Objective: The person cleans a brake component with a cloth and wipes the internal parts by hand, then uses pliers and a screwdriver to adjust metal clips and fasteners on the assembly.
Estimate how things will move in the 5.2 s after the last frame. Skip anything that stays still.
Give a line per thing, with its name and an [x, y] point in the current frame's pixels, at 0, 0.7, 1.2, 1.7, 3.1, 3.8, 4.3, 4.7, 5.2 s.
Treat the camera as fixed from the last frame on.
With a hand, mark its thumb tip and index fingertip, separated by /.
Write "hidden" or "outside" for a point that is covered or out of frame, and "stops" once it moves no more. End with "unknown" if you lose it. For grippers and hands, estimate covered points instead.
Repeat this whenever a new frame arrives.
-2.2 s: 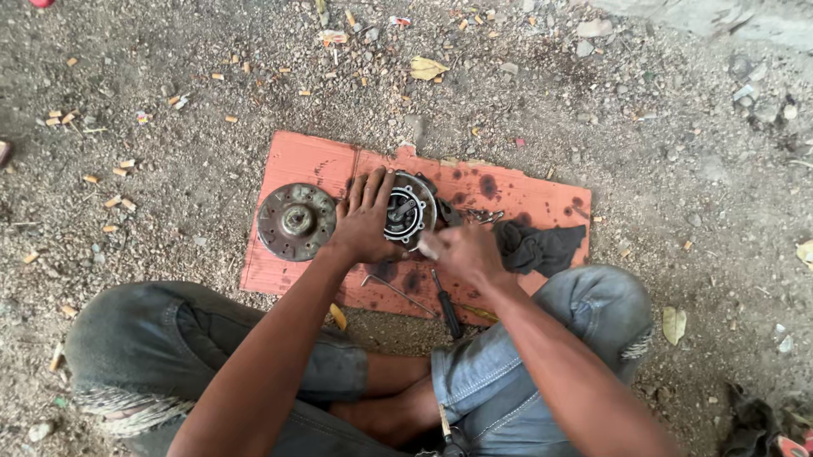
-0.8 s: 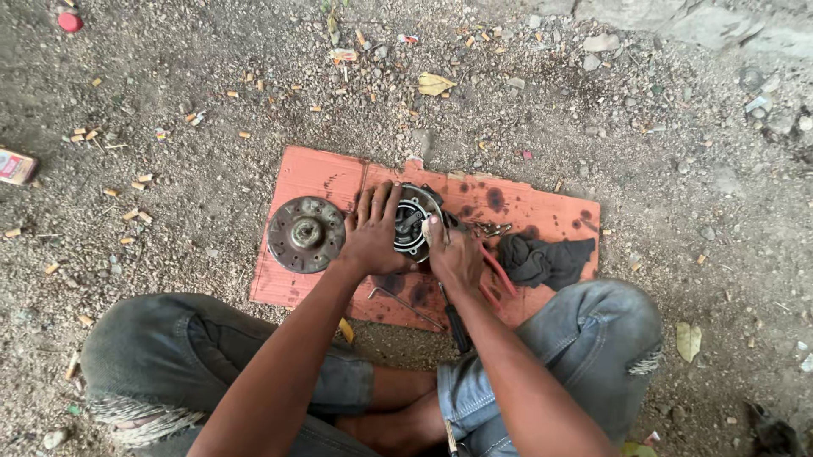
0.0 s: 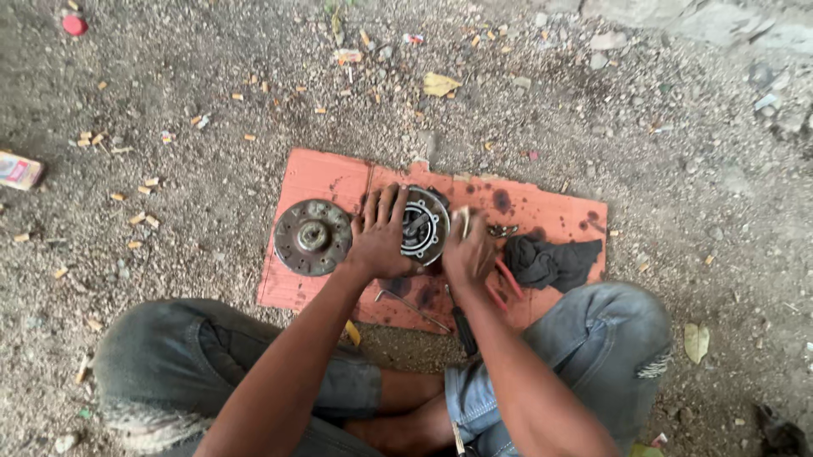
small beige cloth: [460, 222] [447, 227] [451, 213] [445, 226] [436, 238] [436, 238] [436, 237] stops
right hand: [461, 214]/[469, 222] [455, 211]/[458, 225] [451, 215]/[458, 225] [447, 221]/[448, 232] [451, 218]/[448, 227] [451, 216]/[451, 234] [450, 218]/[447, 237] [453, 214]/[453, 245] [450, 212]/[452, 235]

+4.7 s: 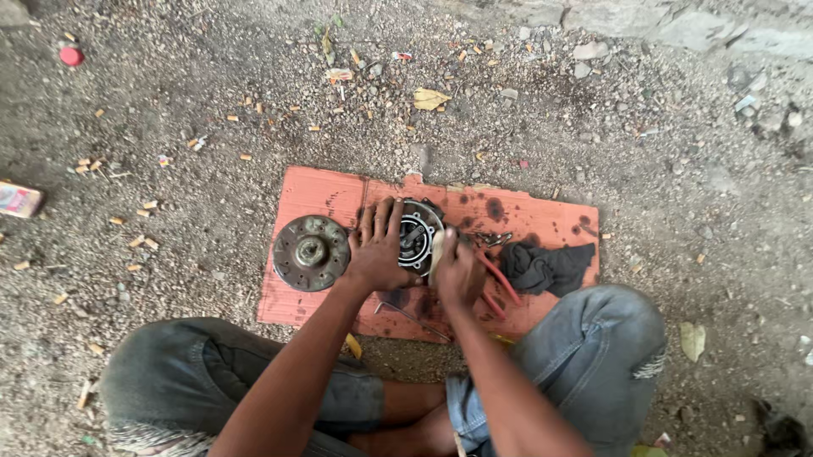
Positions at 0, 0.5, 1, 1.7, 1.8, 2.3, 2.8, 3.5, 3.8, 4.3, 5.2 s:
small beige cloth: [437, 250] [437, 246] [435, 246] [430, 241] [431, 238] [431, 218] [422, 212] [403, 203] [416, 207] [426, 212] [425, 215]
left hand: [420, 285]/[399, 199] [419, 285]/[397, 200] [417, 284]/[395, 201] [420, 280]/[393, 200] [420, 280]/[394, 200] [423, 281]/[393, 202] [422, 283]/[394, 203] [418, 278]/[368, 209] stops
right hand: [451, 228]/[453, 258] [447, 226]/[452, 248] [443, 230]/[448, 241] [441, 222]/[448, 244] [441, 218]/[449, 238] [439, 200]/[450, 230] [424, 191]/[444, 223] [398, 188]/[427, 209] [408, 194]/[437, 216] [423, 197]/[456, 223] [427, 195]/[453, 223]

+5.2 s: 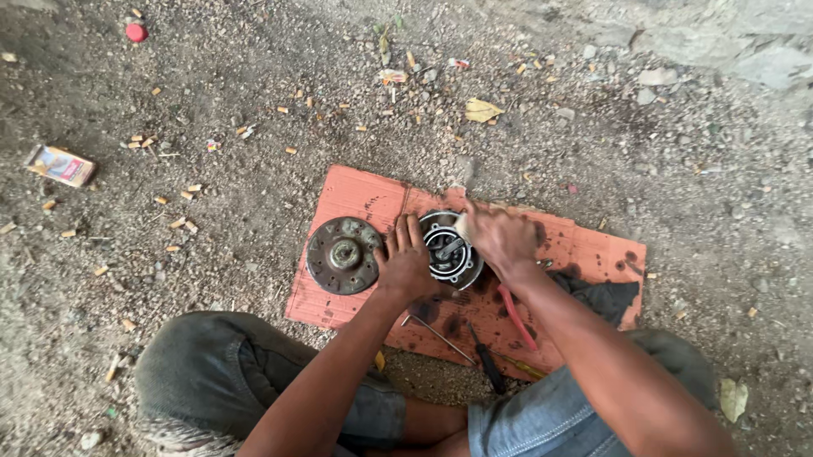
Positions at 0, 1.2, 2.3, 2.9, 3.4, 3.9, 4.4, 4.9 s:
small beige cloth: [462, 226] [469, 245] [471, 247] [467, 241] [465, 215] [474, 235] [487, 223] [505, 297]
right hand: [468, 206]/[490, 237] [482, 224]/[487, 258] [497, 232]/[504, 235] [493, 222]/[499, 224] [480, 191]/[488, 191] [491, 216]/[502, 214] [497, 211]/[513, 212] [514, 263]/[518, 267]

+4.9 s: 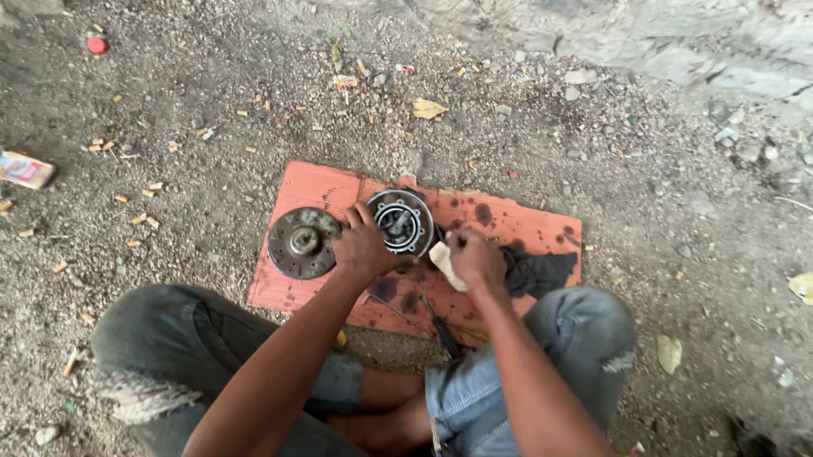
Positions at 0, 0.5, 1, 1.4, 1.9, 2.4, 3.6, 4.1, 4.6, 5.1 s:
round metal brake assembly: [399, 225] [392, 244] [393, 253] [393, 252] [400, 255] [403, 251] stops
small beige cloth: [446, 264] [487, 284] stops
left hand: [414, 262]/[352, 201] [393, 292]/[351, 260] [388, 306]/[352, 268] [388, 291]/[350, 263] [401, 262]/[377, 214] [400, 254]/[375, 220] stops
right hand: [455, 235]/[460, 240] [430, 306]/[423, 281] [460, 297]/[461, 296] [451, 301]/[452, 286] [419, 271]/[419, 253] [408, 263]/[410, 247] [401, 257]/[399, 239] [397, 263]/[399, 240] stops

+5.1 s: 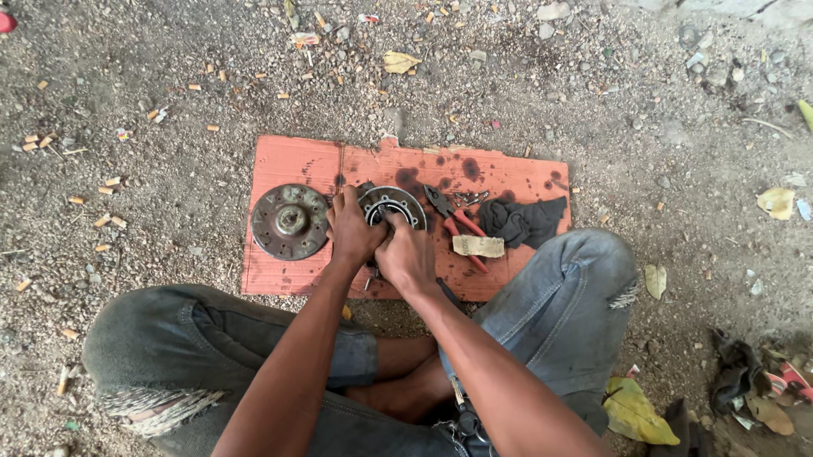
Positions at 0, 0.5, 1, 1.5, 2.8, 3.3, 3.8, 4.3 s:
left hand: [387, 224]/[357, 196] [388, 223]/[357, 194] [389, 225]/[358, 197] [386, 225]/[357, 194] [388, 206]/[356, 196] stops
right hand: [388, 233]/[387, 214] [383, 234]/[385, 216] [389, 236]/[388, 215] [391, 237]/[386, 215] [419, 189]/[421, 177] stops

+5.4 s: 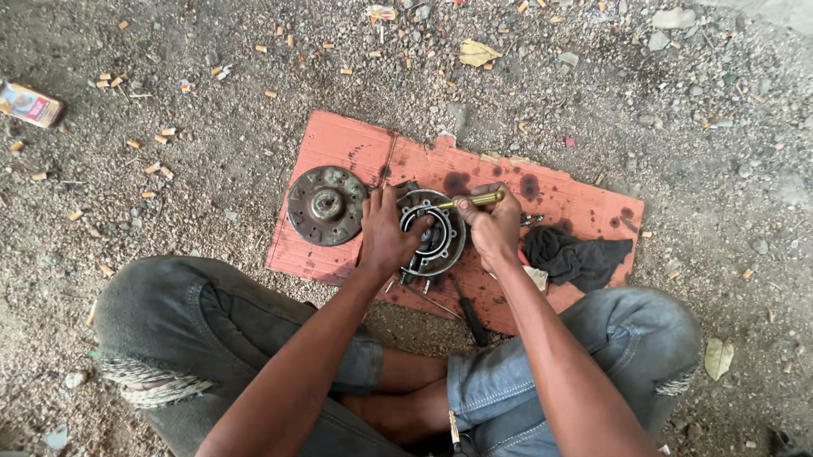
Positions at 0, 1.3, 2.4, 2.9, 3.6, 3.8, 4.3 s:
red-handled pliers: [522, 256] hidden [508, 248] [536, 207] [456, 203] [427, 222] [472, 210]
yellow-handled screwdriver: [474, 201] [462, 181] [386, 192] [388, 193] [391, 188] [389, 197] [385, 187]
left hand: [429, 220]/[402, 192] [448, 209]/[442, 185] [400, 201]/[399, 193] [402, 205]/[404, 191] [398, 201]/[402, 193] [393, 206]/[402, 193] [396, 196]/[399, 195]
right hand: [464, 203]/[472, 196] [451, 196]/[452, 188] [499, 232]/[514, 223] [530, 204]/[543, 188] [466, 209]/[443, 161] [424, 201]/[391, 178] [476, 219]/[459, 174]

